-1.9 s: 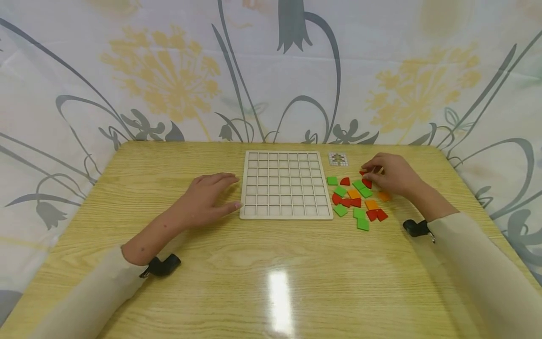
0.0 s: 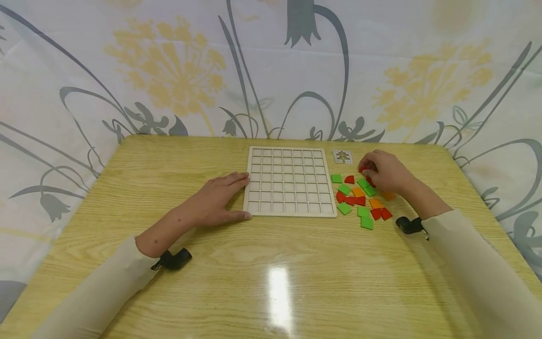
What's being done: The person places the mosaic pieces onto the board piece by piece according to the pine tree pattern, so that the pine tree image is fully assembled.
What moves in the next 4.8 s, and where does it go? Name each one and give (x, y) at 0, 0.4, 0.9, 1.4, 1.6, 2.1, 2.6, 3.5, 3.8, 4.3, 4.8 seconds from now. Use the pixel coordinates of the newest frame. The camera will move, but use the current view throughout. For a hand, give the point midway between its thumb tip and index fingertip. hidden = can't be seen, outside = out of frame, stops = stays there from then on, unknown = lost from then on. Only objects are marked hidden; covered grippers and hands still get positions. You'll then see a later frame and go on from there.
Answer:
red triangle mosaic piece: (364, 172) (349, 161) (330, 150) (312, 149) (305, 149) (291, 150) (287, 154) stops
right hand: (362, 170) (349, 161) (329, 152) (313, 149) (306, 148) (292, 148) (288, 150) (288, 150) (288, 151) (288, 152) (296, 148)

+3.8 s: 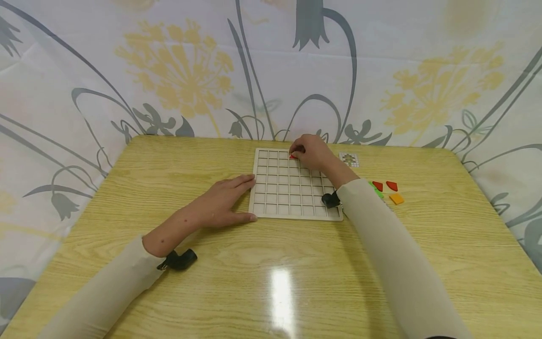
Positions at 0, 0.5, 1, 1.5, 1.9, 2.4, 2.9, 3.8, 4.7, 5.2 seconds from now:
red cut-corner mosaic piece: (355, 183) (355, 183) (355, 183) (355, 183) (355, 183) (355, 183) (355, 183) (355, 183) (352, 177) (341, 171)
right hand: (294, 153) (293, 154) (302, 150) (319, 155) (335, 165) (351, 174) (356, 179) (357, 183) (353, 176) (340, 171)

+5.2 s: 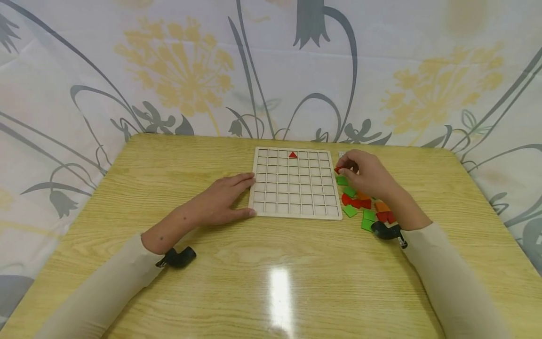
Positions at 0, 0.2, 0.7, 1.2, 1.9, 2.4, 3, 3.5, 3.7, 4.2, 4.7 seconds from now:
red cut-corner mosaic piece: (340, 170) (332, 169) (319, 162) (309, 160) (304, 161) stops
right hand: (340, 170) (335, 168) (323, 162) (313, 158) (307, 159) (306, 159) (306, 160) (315, 163) (320, 166) (334, 177) (344, 190)

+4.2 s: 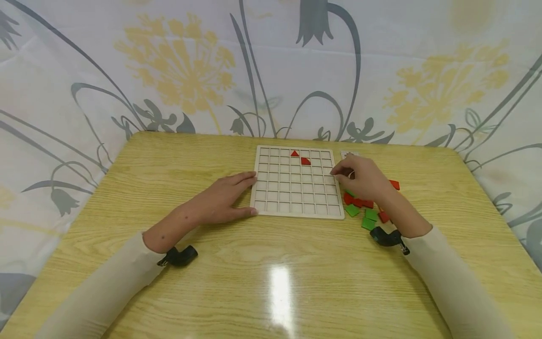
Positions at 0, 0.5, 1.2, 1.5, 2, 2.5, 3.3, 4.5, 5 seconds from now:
red cut-corner mosaic piece: (348, 199) (348, 199) (347, 199) (348, 199) (352, 201) (357, 204) (352, 198) (309, 175) (297, 163)
right hand: (336, 176) (346, 190) (348, 197) (349, 198) (349, 199) (354, 209) (349, 204) (310, 175) (299, 162)

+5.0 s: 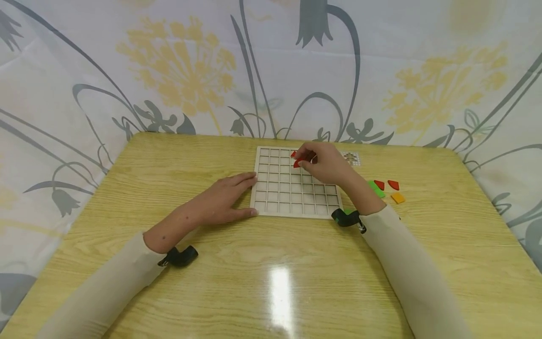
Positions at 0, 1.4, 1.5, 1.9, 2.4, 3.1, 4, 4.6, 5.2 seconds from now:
red cut-corner mosaic piece: (297, 164) (286, 161) stops
right hand: (299, 162) (289, 156) (288, 157) (288, 158) (288, 159) (299, 160) (332, 167) (343, 178) (344, 180)

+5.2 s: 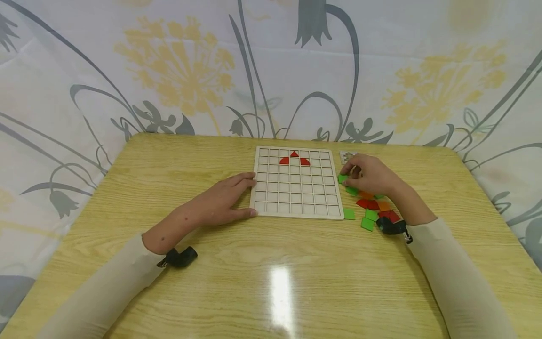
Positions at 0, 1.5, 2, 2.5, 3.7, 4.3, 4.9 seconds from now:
green square mosaic piece: (343, 179) (328, 169) (316, 162) (305, 158) (295, 161) stops
right hand: (344, 180) (331, 168) (319, 160) (309, 155) (298, 158) (298, 158) (303, 160)

